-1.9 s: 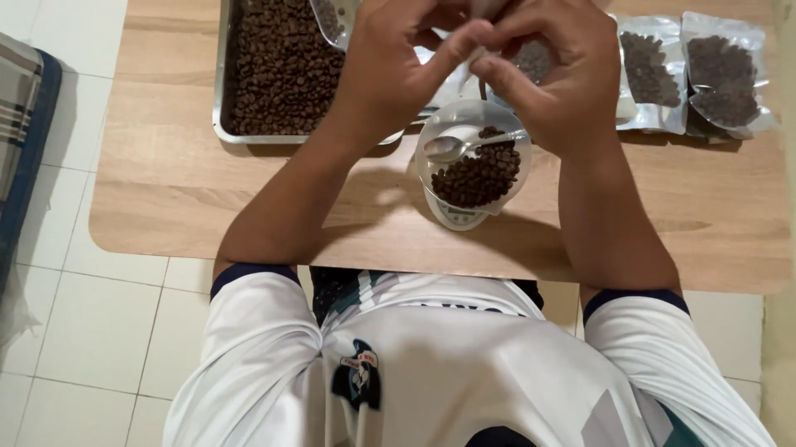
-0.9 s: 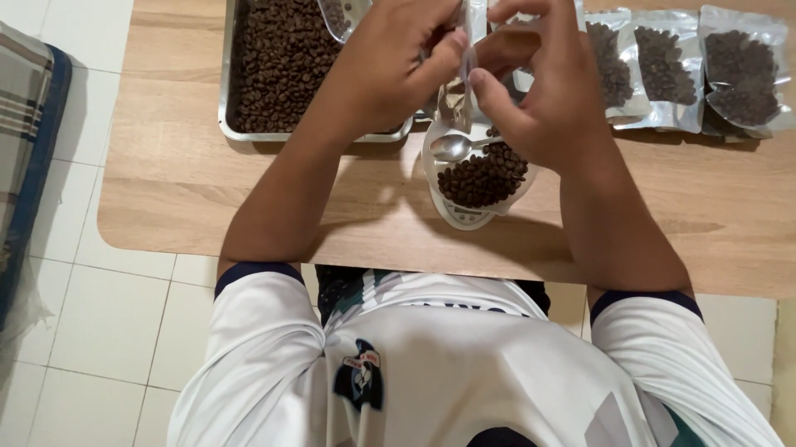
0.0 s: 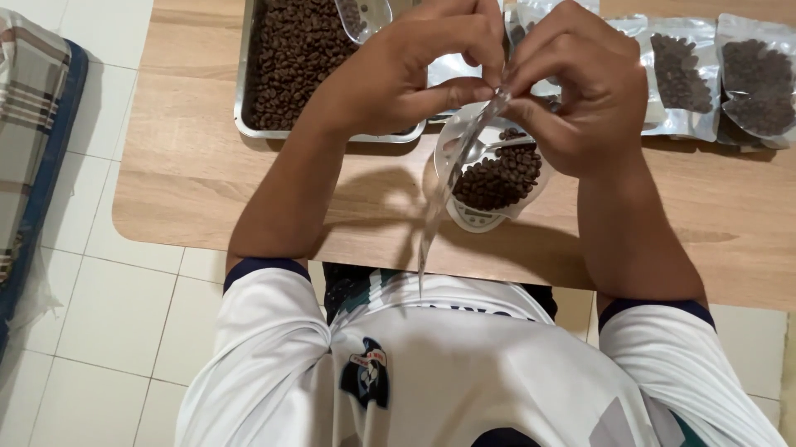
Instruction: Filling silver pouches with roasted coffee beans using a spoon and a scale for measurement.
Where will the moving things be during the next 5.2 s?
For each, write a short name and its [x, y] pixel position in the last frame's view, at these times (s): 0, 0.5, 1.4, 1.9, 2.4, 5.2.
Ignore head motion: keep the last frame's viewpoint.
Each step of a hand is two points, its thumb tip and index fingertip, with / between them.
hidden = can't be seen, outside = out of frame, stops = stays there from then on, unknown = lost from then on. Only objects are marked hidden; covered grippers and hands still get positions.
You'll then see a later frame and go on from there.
silver pouch with clear front: [458, 168] [528, 158] [461, 117] [407, 105] [431, 153] [390, 92]
metal spoon: [507, 143] [507, 143] hidden hidden hidden [532, 139]
left hand: [498, 89]/[495, 86] [482, 59]/[489, 54] [456, 19]/[484, 18] [423, 29]/[418, 64] [463, 90]/[472, 85] [427, 118]/[395, 55]
right hand: [485, 100]/[508, 94] [491, 74]/[519, 81] [552, 28]/[572, 35] [537, 111]/[529, 81] [492, 136]/[487, 137] [571, 111]/[561, 117]

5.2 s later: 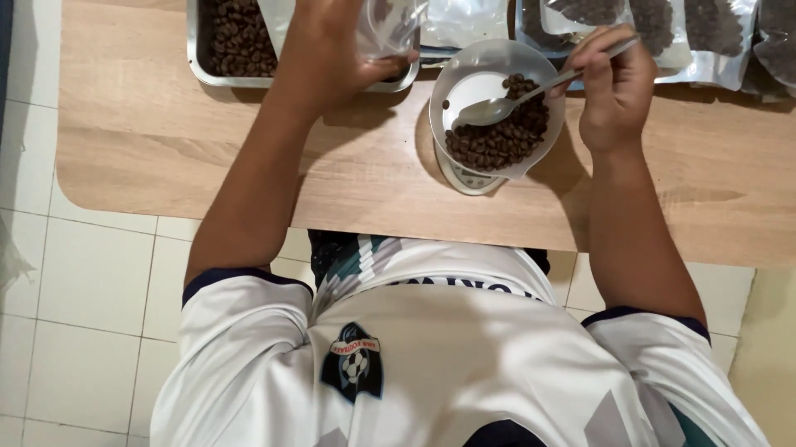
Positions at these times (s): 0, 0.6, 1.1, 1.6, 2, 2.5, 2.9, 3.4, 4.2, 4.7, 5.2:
silver pouch with clear front: [373, 27] [397, 47] [408, 58] [406, 53] [407, 52] [407, 53] [407, 52] [409, 58] stops
metal spoon: [541, 88] [530, 61] [518, 56] [544, 85] [551, 80] [569, 71] [551, 54] [546, 56] [565, 62] [558, 55] [561, 63]
left hand: [417, 61]/outside [431, 123]/outside [441, 130]/[447, 0] [438, 118]/outside [439, 119]/outside [439, 117]/outside [438, 118]/outside [445, 129]/outside stops
right hand: [591, 53]/[577, 60] [581, 41]/[566, 44] [571, 75]/[558, 59] [608, 28]/[583, 53] [616, 24]/[589, 49] [640, 21]/[605, 43] [620, 26]/[592, 37] [613, 53]/[587, 47] [628, 32]/[603, 45] [626, 34]/[597, 41] [628, 21]/[601, 40]

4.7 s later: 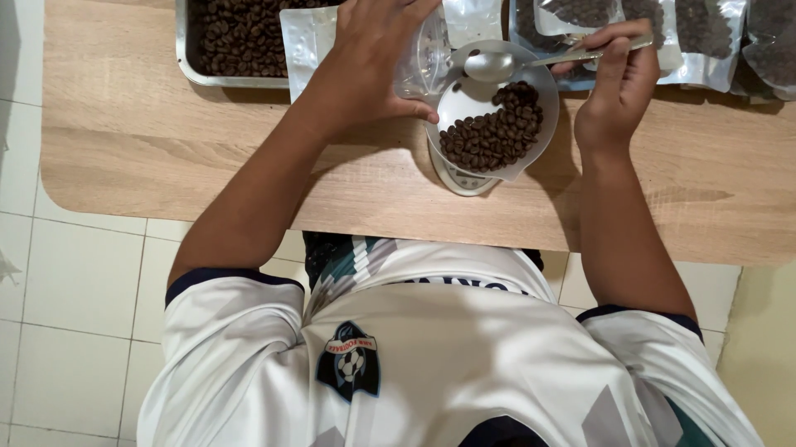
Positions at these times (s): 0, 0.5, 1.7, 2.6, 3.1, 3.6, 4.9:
metal spoon: [553, 58] [557, 66] [532, 59] [534, 80] [536, 64] [547, 55] [566, 61]
right hand: [621, 38]/[592, 44] [623, 25]/[595, 44] [591, 28]/[569, 41] [594, 27]/[570, 49] [595, 27]/[572, 41] [615, 39]/[591, 40] [631, 28]/[603, 40]

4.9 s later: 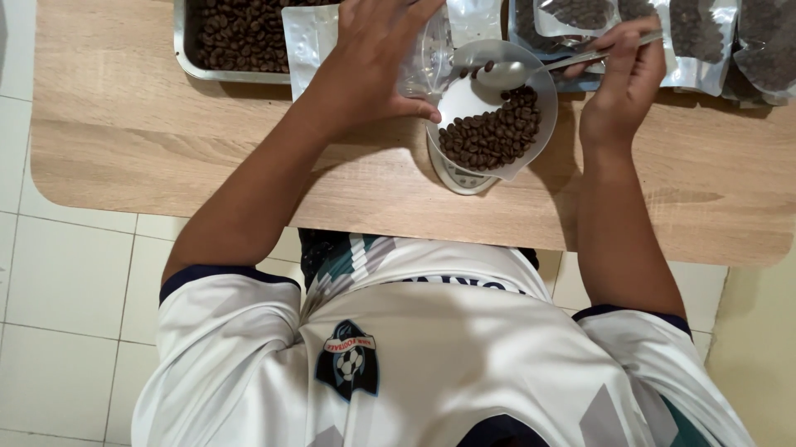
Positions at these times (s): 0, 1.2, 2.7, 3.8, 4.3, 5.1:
metal spoon: [566, 62] [548, 53] [547, 54] [546, 54] [576, 88] [567, 69]
right hand: [630, 30]/[602, 42] [611, 29]/[585, 39] [606, 43]/[587, 42] [602, 49]/[586, 46] [666, 37]/[632, 55] [633, 37]/[603, 49]

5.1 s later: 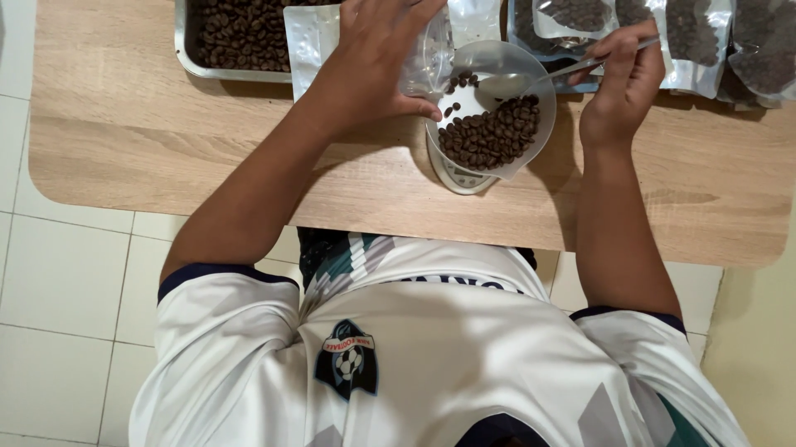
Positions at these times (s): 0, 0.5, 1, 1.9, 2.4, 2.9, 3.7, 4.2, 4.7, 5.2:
metal spoon: [566, 70] [555, 74] [565, 57] [541, 55] [560, 58] [540, 57] [560, 63] [536, 66] [525, 50] [539, 60]
right hand: [631, 38]/[601, 50] [616, 31]/[587, 52] [633, 35]/[602, 41] [604, 59]/[580, 49] [632, 52]/[606, 48] [604, 32]/[578, 44] [621, 50]/[600, 48] [595, 37]/[569, 49] [589, 70]/[568, 53] [603, 27]/[577, 44]

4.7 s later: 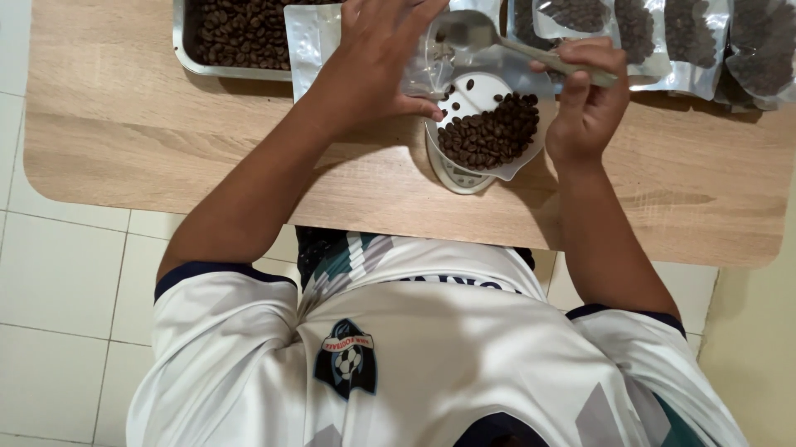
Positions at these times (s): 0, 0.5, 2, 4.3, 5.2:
metal spoon: [525, 51] [539, 61] [543, 58] [532, 69] [549, 55]
right hand: [589, 71]/[568, 54] [603, 29]/[576, 46] [606, 57]/[581, 51] [597, 37]/[566, 54] [616, 44]/[590, 45]

